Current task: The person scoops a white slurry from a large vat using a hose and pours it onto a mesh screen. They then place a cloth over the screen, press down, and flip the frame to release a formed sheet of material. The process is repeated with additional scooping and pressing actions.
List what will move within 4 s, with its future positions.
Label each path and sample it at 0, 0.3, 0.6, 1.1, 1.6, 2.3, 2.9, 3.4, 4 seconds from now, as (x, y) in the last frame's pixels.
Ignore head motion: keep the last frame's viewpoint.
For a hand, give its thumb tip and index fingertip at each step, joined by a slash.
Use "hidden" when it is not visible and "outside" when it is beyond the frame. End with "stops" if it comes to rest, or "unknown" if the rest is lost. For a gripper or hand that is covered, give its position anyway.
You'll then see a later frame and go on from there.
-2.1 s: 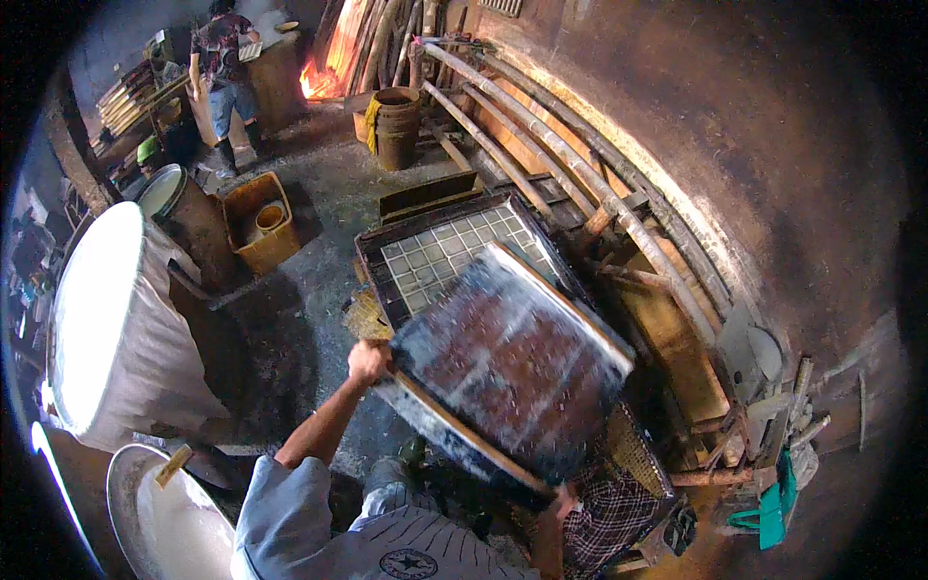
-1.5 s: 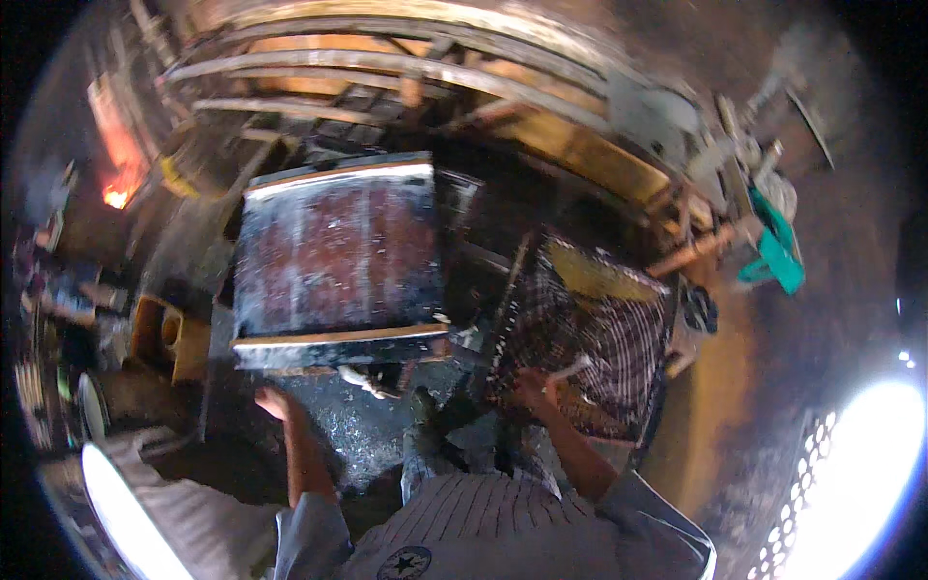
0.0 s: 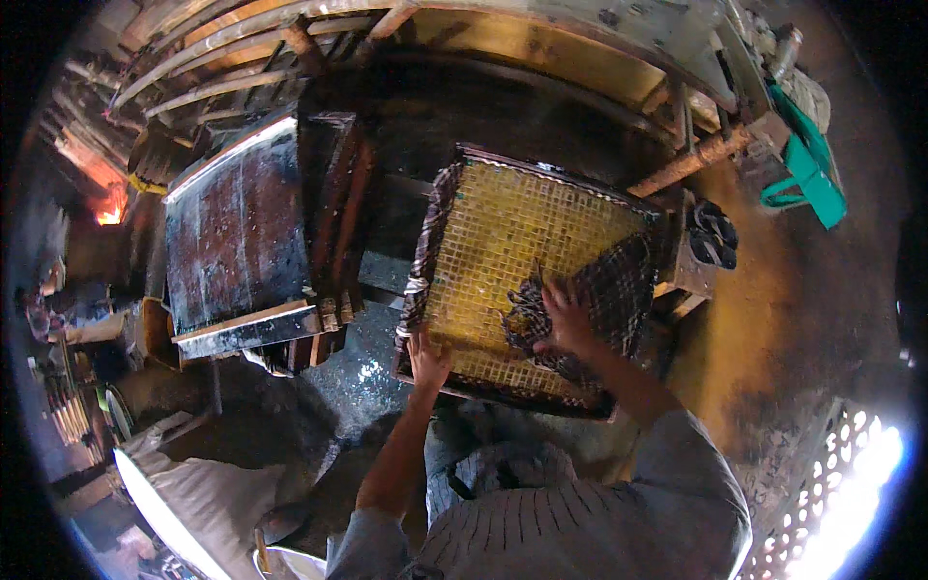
yellow woven bamboo mat: (519, 264) (519, 264) (519, 264) (490, 194) (224, 229) (232, 241) stops
brown plaid cloth: (592, 307) (624, 321) (663, 350) (375, 527) (375, 527) (532, 284) (552, 276) (574, 242) (557, 290)
left hand: (445, 345)/(425, 324) (436, 342)/(407, 320) (457, 316)/(446, 312) (255, 321)/(261, 275) (143, 329)/(130, 318) (422, 357)/(419, 323) (425, 234)/(417, 223) (464, 73)/(453, 58) (440, 244)/(441, 215)
right hand: (538, 342)/(547, 286) (567, 349)/(577, 323) (667, 393)/(675, 387) (605, 396)/(616, 367) (300, 305)/(300, 285) (599, 389)/(615, 365) (673, 290)/(665, 287) (693, 182)/(698, 168) (635, 313)/(639, 306)

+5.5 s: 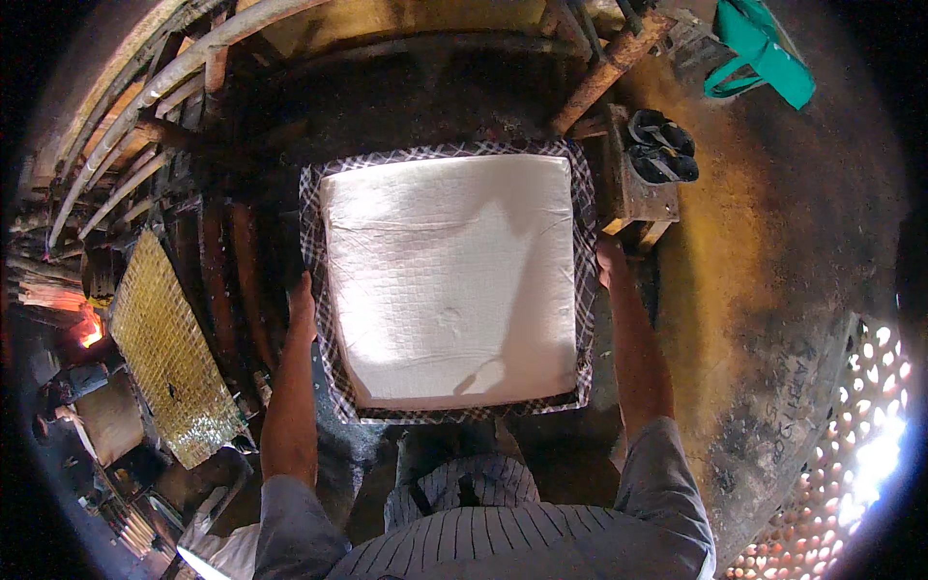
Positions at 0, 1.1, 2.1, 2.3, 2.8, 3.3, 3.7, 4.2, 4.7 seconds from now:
brown plaid cloth: (583, 283) (319, 381) (285, 249) stops
yellow-brown wooden board with battens: hidden hidden (135, 307) (135, 307) (135, 307) (129, 288) (153, 276) (150, 330) (158, 412)
left hand: (304, 288)/(294, 292) (301, 397)/(297, 394) (298, 478)/(299, 475) (261, 499)/(263, 498) (191, 444)/(194, 445) (139, 321)/(141, 318) (160, 297)/(160, 292) (154, 363)/(155, 358) (149, 433)/(144, 423)
right hand: (586, 239)/(582, 235) (594, 350)/(593, 348) (375, 407)/(372, 394) (291, 370)/(300, 349) (320, 390)/(341, 374) (206, 446)/(219, 446) (201, 451)/(205, 445) (183, 438)/(183, 432) (188, 473)/(189, 467)

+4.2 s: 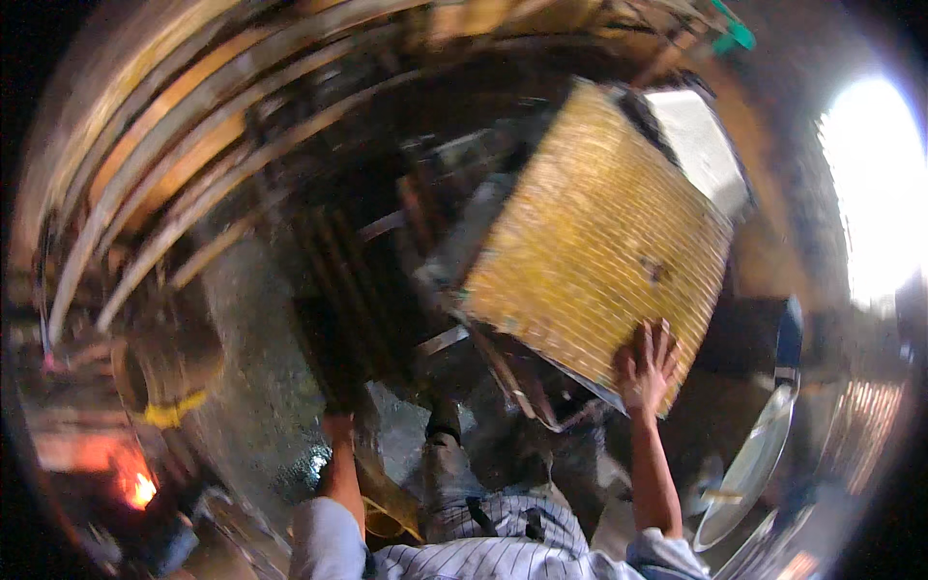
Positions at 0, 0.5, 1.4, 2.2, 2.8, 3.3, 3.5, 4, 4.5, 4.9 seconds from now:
brown plaid cloth: (678, 114) (678, 114) (678, 114) (678, 114) (678, 114) (678, 114) (678, 114) (678, 114) (678, 114) (673, 170)
yellow-brown wooden board with battens: (328, 355) (389, 473) (668, 326) (829, 213) (754, 160) (700, 159) (694, 156) (694, 152) (698, 154) (703, 166)
left hand: (343, 408)/(336, 403) (379, 519)/(357, 511) (639, 363)/(630, 342) (826, 202)/(809, 187) (734, 179)/(715, 183) (687, 190)/(676, 200) (683, 185)/(671, 193) (680, 174)/(670, 158) (685, 171)/(675, 156) (672, 231)/(663, 224)
right hand: (628, 355)/(647, 325) (657, 396)/(668, 370) (732, 393)/(731, 386) (830, 243)/(821, 231) (773, 171)/(768, 172) (738, 158)/(733, 161) (727, 157)/(725, 157) (714, 152)/(711, 137) (712, 139)/(709, 124) (632, 105)/(620, 96)

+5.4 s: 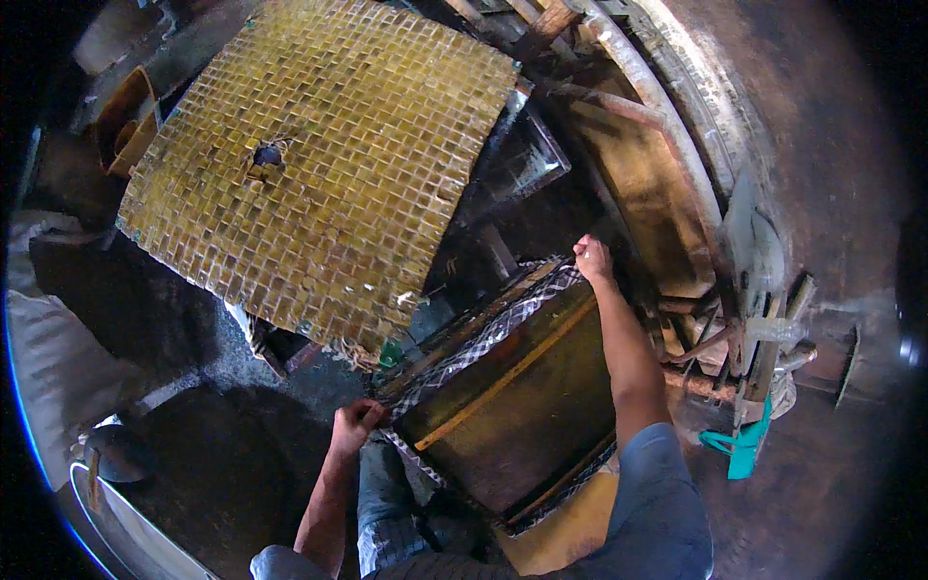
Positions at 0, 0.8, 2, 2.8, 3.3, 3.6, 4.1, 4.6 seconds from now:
brown plaid cloth: (478, 341) (498, 326) (507, 349) (479, 384) (516, 432) (671, 493) (424, 452) (438, 469)
wooden mold tray with grid bottom: (467, 326) (467, 326) (520, 410) (522, 428) (609, 500) (657, 555) (487, 421) (499, 431)
yellow-brown wooden board with battens: (515, 406) (515, 406) (521, 413) (532, 442) (605, 482) hidden hidden hidden
left hand: (381, 410)/(380, 407) (384, 426)/(381, 429) (446, 348)/(419, 340) (563, 527)/(574, 502) (623, 550)/(644, 522) (629, 539)/(636, 488) (377, 451)/(384, 436) (411, 482)/(415, 453)
right hand: (570, 250)/(576, 244) (582, 245)/(580, 246) (508, 508)/(513, 501) (522, 514)/(522, 509) (619, 559)/(625, 550) outside (382, 516)/(387, 488) (498, 491)/(522, 476)

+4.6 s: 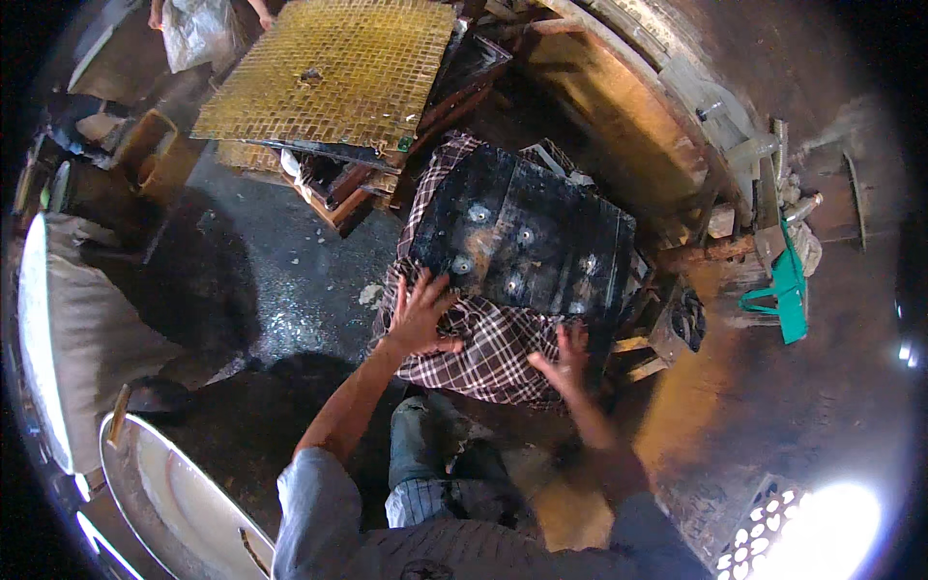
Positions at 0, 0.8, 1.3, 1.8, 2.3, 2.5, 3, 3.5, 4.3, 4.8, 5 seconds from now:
brown plaid cloth: (478, 348) (446, 181) (499, 274) (499, 274) (499, 274) (499, 274) (499, 274) (499, 274) (499, 274) (481, 287) (484, 296)
wooden mold tray with grid bottom: (519, 254) (516, 295) (509, 267) (513, 268) (550, 233) (589, 183) outside (297, 27) (351, 36) (338, 70) (338, 70)
left hand: (449, 337)/(446, 294) (486, 208)/(485, 181) (412, 256)/(401, 259) (415, 285)/(385, 282) (433, 256)/(416, 242) (408, 203)/(417, 204) (261, 64)/(297, 73) (206, 66)/(218, 65) (314, 156)/(272, 128) (278, 230)/(285, 219) (370, 300)/(374, 299)
right hand: (543, 355)/(562, 330) (608, 417)/(602, 413) (605, 325)/(595, 335) (605, 317)/(604, 327) (673, 322)/(656, 317) (793, 293)/(777, 278) outside (280, 127)/(294, 105) (484, 312)/(487, 297) (453, 180)/(457, 169) (460, 177)/(463, 166)

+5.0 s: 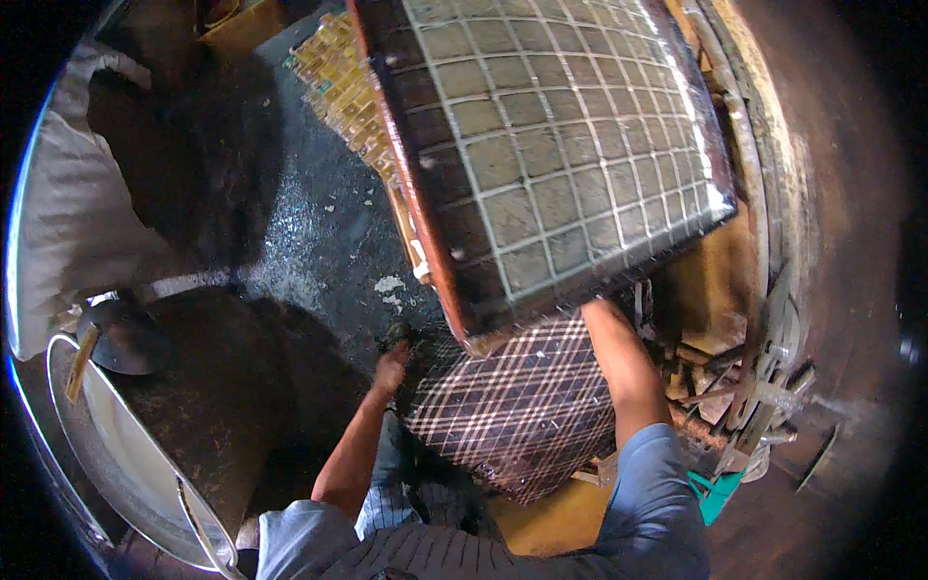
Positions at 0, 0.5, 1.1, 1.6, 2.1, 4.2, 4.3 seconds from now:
brown plaid cloth: (515, 406) (514, 412) (531, 415) (597, 471) (659, 517) hidden hidden
white pressed tofu slab: hidden hidden (503, 299) (503, 299) (503, 299) (537, 376) (536, 375)
left hand: (407, 345)/(409, 337) (405, 371)/(403, 371) (404, 451)/(396, 442) (542, 567)/(543, 558) outside (504, 344)/(496, 331) (502, 345)/(494, 331)
right hand: (558, 274)/(565, 260) (590, 278)/(599, 263) (656, 281)/(665, 269) (713, 424)/(721, 416) (754, 511)/(758, 500) (591, 444)/(595, 435) (592, 444)/(596, 435)

